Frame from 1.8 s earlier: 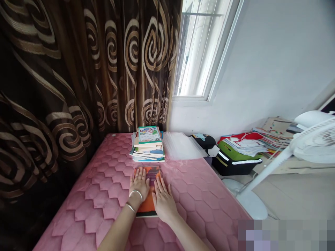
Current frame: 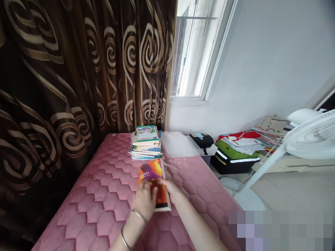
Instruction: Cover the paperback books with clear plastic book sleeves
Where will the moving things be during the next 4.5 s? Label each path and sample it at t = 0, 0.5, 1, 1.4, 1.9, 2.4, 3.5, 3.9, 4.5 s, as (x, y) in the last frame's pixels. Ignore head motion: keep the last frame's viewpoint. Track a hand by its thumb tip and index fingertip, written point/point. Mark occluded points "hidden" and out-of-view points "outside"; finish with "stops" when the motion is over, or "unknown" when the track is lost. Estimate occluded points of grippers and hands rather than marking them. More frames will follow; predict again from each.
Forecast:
left hand: (153, 187)/(152, 184) (140, 172)/(137, 170) (141, 176)/(140, 168) (150, 181)/(152, 172) (148, 172)/(146, 164) (150, 184)/(150, 173) (153, 205)/(155, 196) (148, 204)/(151, 196) (140, 204)/(143, 195)
right hand: (158, 181)/(153, 182) (162, 175)/(157, 171) (163, 176)/(161, 172) (164, 177)/(161, 172) (153, 172)/(155, 165) (155, 185)/(154, 174) (158, 204)/(156, 193) (161, 202)/(159, 195) (170, 202)/(166, 195)

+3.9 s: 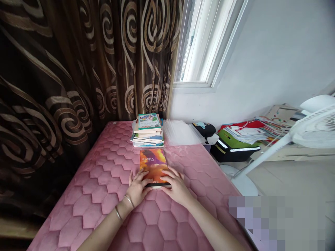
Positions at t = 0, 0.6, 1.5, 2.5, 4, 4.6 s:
left hand: (149, 187)/(153, 181) (141, 188)/(145, 180) (147, 186)/(153, 182) (140, 187)/(145, 181) (130, 171)/(135, 168) (145, 174)/(149, 173)
right hand: (162, 186)/(160, 180) (171, 186)/(166, 180) (164, 186)/(161, 182) (160, 154)/(158, 149) (172, 166)/(172, 163) (164, 173)/(162, 172)

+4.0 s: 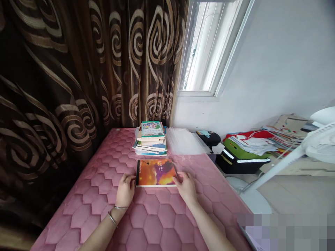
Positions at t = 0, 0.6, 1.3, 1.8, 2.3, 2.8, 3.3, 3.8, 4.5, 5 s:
left hand: (132, 180)/(137, 177) (148, 184)/(151, 183) (135, 185)/(139, 183) (154, 183)/(157, 183) (136, 186)/(141, 182) (140, 191)/(140, 181) (151, 188)/(150, 188) (141, 174)/(143, 171) (155, 196)/(156, 190) (142, 194)/(147, 189)
right hand: (175, 176)/(175, 174) (167, 184)/(165, 183) (181, 183)/(176, 182) (158, 184)/(158, 183) (179, 183)/(174, 182) (169, 169)/(166, 166) (162, 162)/(161, 161) (166, 177)/(170, 182) (163, 191)/(165, 189) (172, 193)/(173, 193)

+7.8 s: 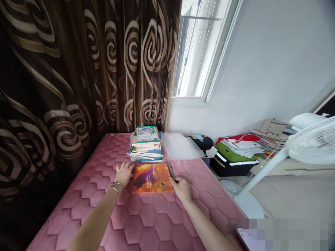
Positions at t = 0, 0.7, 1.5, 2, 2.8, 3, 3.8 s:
left hand: (131, 173)/(135, 166) (152, 193)/(154, 191) (133, 191)/(138, 192) (154, 190)/(157, 190) (142, 193)/(145, 192) (152, 191)/(154, 189) (132, 197)/(134, 191)
right hand: (171, 177)/(172, 183) (164, 183)/(165, 181) (176, 190)/(172, 188) (158, 190)/(156, 192) (168, 191)/(168, 190) (157, 191)/(158, 190) (157, 166)/(158, 165)

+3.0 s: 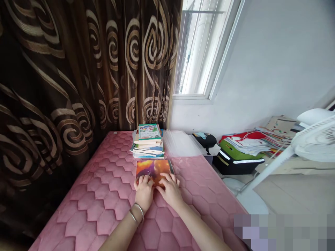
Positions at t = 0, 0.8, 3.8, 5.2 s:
orange and purple paperback book: (154, 172) (155, 174) (155, 173) (155, 183)
left hand: (153, 186)/(155, 184) (134, 191)/(136, 185) (144, 179)/(142, 175) (155, 179)/(151, 168)
right hand: (158, 186)/(159, 185) (158, 163)/(160, 161) (170, 177)/(166, 173) (164, 182)/(162, 182)

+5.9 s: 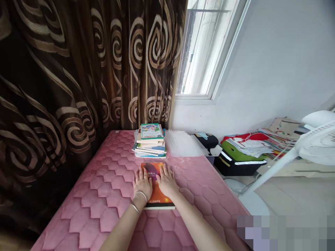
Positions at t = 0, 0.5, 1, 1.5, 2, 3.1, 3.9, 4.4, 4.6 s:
orange and purple paperback book: (157, 184) (156, 184) (156, 174) (140, 181) (112, 167) (109, 158) stops
left hand: (149, 179)/(145, 170) (149, 184)/(146, 184) (148, 173)/(147, 175) (130, 181)/(129, 180) (99, 169)/(97, 168) (96, 172)/(96, 165) (97, 168)/(98, 162) (97, 168)/(98, 163) (96, 170)/(98, 165)
right hand: (157, 176)/(160, 167) (166, 188)/(167, 178) (165, 172)/(163, 175) (149, 182)/(149, 186) (119, 168)/(121, 168) unknown

